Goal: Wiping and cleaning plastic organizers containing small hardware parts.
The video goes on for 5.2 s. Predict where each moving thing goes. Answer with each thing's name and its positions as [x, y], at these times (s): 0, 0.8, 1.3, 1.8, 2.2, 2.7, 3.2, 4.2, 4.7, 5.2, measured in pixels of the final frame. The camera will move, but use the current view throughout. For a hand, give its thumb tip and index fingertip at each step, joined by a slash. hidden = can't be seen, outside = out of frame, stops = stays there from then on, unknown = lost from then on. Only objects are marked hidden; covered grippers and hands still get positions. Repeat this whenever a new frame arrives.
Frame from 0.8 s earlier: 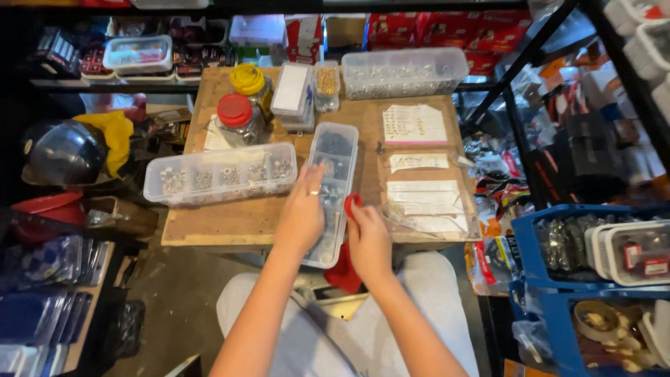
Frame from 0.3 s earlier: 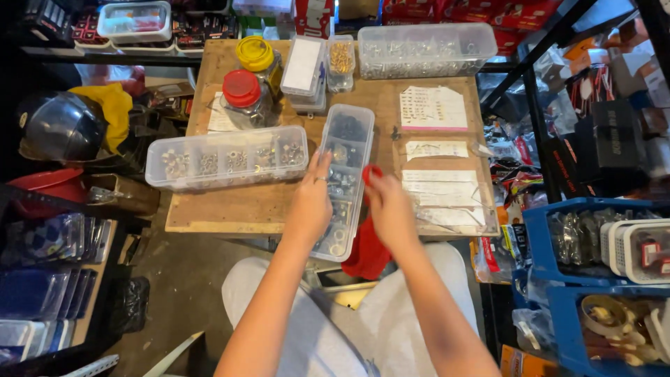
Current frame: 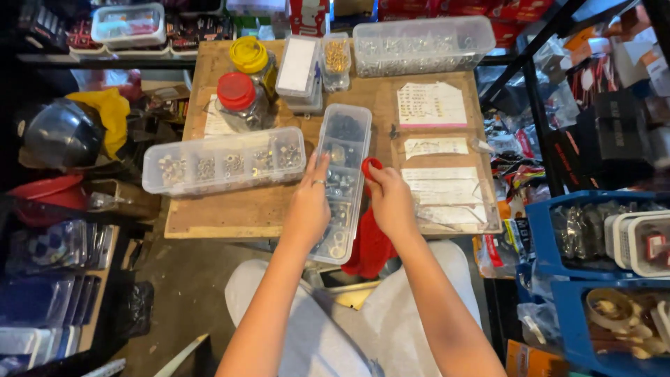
red cloth: [370, 238] [368, 235] [364, 239] [368, 238] [367, 238] [366, 240] [354, 262] [361, 277] [340, 286] [345, 291]
right hand: [369, 184]/[366, 170] [367, 181]/[364, 169] [367, 190]/[364, 175] [375, 189]/[368, 175] [374, 192]/[367, 177] [368, 188]/[366, 167] [363, 263]/[357, 229] [375, 270]/[367, 243] [362, 279]/[353, 258] [356, 301]/[339, 272]

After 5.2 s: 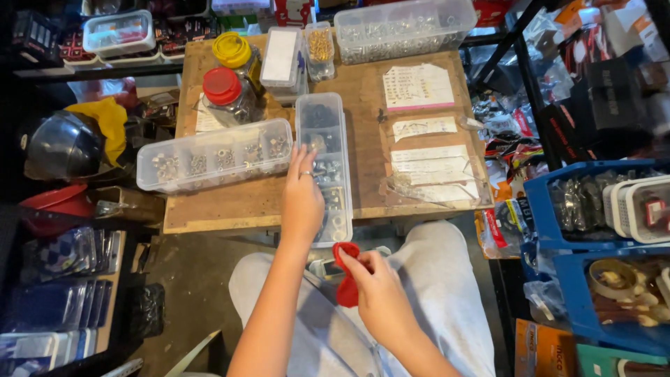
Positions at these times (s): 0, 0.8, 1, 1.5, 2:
clear organizer with washers and black parts: [323, 169] [327, 171] [327, 169] [329, 168] [359, 168]
red cloth: [347, 274] [333, 265] [335, 264] [315, 283] [341, 261]
left hand: [310, 186]/[316, 154] [322, 180]/[333, 151] [337, 179]/[340, 151] [341, 179]/[341, 153] [350, 174]/[362, 145]
right hand: [358, 284]/[339, 256] [348, 268]/[353, 238] [354, 256]/[354, 228] [330, 282]/[336, 255] [338, 277]/[342, 247]

